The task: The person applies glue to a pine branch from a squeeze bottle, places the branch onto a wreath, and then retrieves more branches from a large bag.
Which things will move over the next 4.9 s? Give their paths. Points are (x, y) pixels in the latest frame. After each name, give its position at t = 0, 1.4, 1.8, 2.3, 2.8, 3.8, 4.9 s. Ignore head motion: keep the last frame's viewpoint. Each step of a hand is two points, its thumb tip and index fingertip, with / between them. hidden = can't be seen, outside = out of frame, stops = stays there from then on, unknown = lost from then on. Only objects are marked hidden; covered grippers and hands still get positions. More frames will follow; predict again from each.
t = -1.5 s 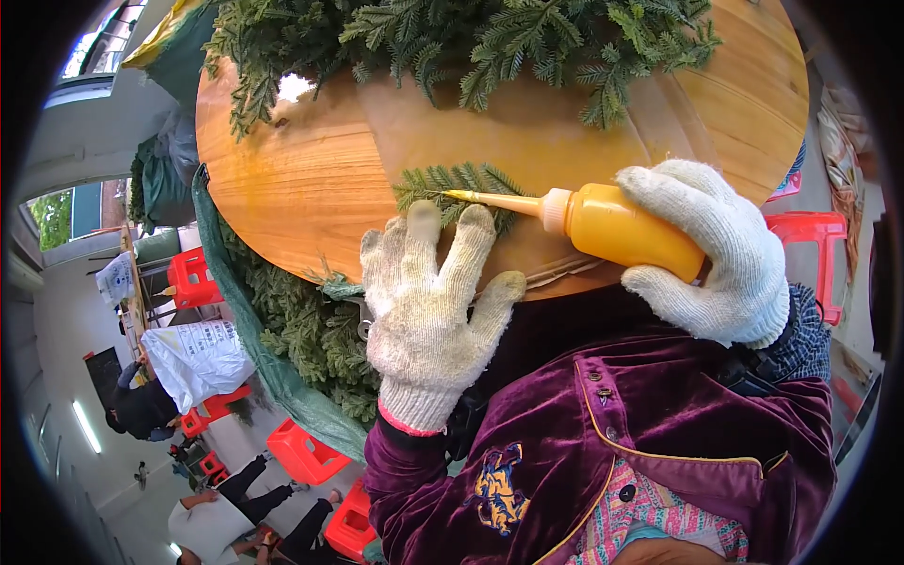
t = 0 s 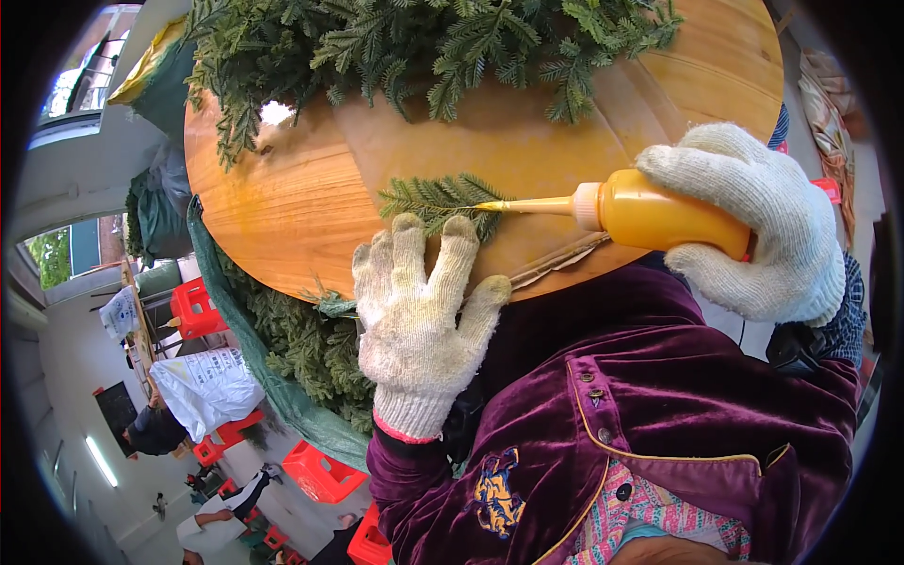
yellow glue squeeze bottle: (657, 215) (703, 135) (666, 100) (670, 97) (672, 105) (672, 136) (680, 130)
small green pine sprig: (444, 202) (491, 205) (394, 230) (314, 255) (309, 222) hidden hidden
left hand: (496, 284)/(458, 224) (497, 228)/(449, 171) (420, 236)/(382, 219) (319, 339)/(303, 339) (382, 239)/(363, 237) (286, 265)/(255, 249) (251, 198)/(241, 188)
right hand: (695, 251)/(662, 161) (727, 161)/(693, 85) (699, 105)/(650, 59) (707, 107)/(649, 64) (711, 115)/(653, 63) (725, 147)/(653, 85) (729, 127)/(665, 82)

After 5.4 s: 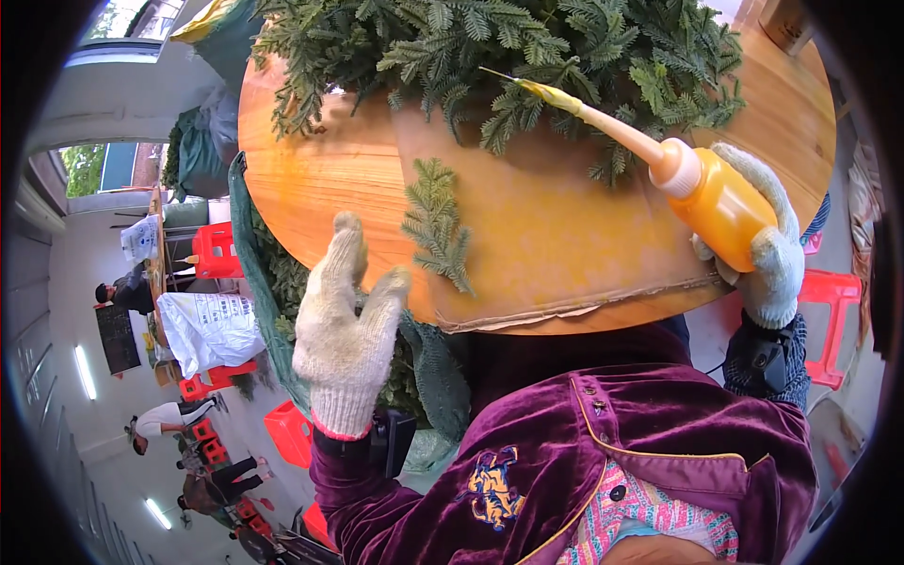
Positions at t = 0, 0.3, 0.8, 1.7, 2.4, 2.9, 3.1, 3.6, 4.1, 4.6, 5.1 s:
yellow glue squeeze bottle: (718, 205) (713, 205) (661, 256) (624, 259) (618, 263) (611, 256) (615, 250) (633, 239) (664, 223) (689, 216) (720, 209)
small green pine sprig: (438, 226) (451, 216) (473, 203) (483, 200) stops
left hand: (401, 275)/(353, 226) (455, 264)/(404, 207) (503, 243)/(434, 205) (474, 219)/(416, 163) (477, 222)/(424, 196) (479, 226)/(425, 199) (482, 225)/(428, 198) (482, 224)/(426, 198) (481, 223)/(423, 195) (474, 224)/(419, 197) (470, 218)/(419, 192)
right hand: (761, 232)/(711, 149) (757, 234)/(712, 152) (672, 323)/(687, 204) (627, 308)/(648, 212) (627, 317)/(645, 215) (623, 297)/(630, 201) (631, 290)/(632, 195) (661, 280)/(646, 185) (697, 265)/(675, 172) (729, 250)/(702, 166) (747, 247)/(730, 165)

